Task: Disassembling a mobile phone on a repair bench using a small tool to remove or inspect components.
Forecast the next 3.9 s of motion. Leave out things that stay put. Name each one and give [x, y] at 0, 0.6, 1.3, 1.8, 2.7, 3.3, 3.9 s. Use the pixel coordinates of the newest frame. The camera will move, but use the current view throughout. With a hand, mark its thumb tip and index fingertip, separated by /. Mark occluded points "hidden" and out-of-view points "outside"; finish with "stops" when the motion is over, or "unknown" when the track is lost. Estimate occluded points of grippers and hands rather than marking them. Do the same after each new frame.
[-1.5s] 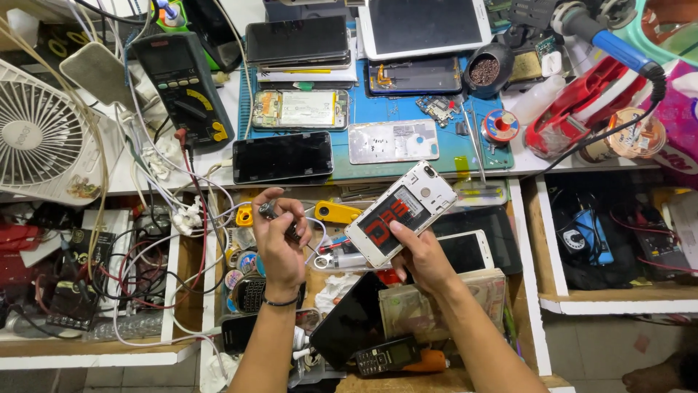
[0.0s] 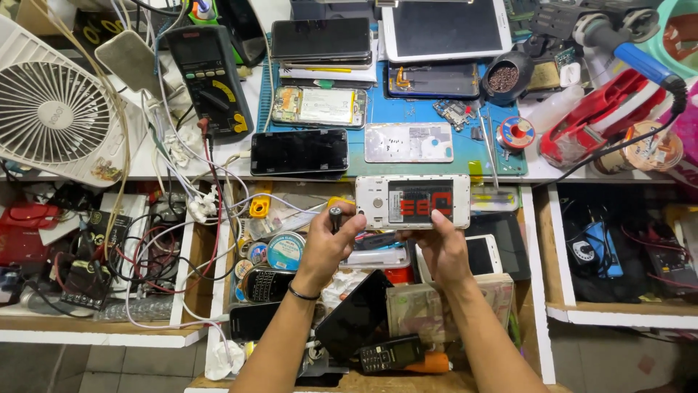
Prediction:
white phone with exposed red-lettered battery: [412, 202] [413, 208] [415, 208] [421, 209] [418, 187] [423, 188] [425, 188]
small dark precision screwdriver: [335, 218] [327, 219] [328, 218] [341, 217] [382, 165] [406, 151] hidden
left hand: [363, 217]/[359, 216] [357, 215]/[359, 215] [359, 216]/[360, 219] [368, 216]/[366, 217] [389, 164]/[385, 154] [422, 148]/[417, 142] [443, 154]/[450, 141]
right hand: [436, 219]/[416, 205] [433, 224]/[416, 206] [436, 221]/[421, 204] [416, 219]/[406, 211] [424, 193]/[402, 198] [423, 196]/[402, 203] [425, 193]/[402, 196]

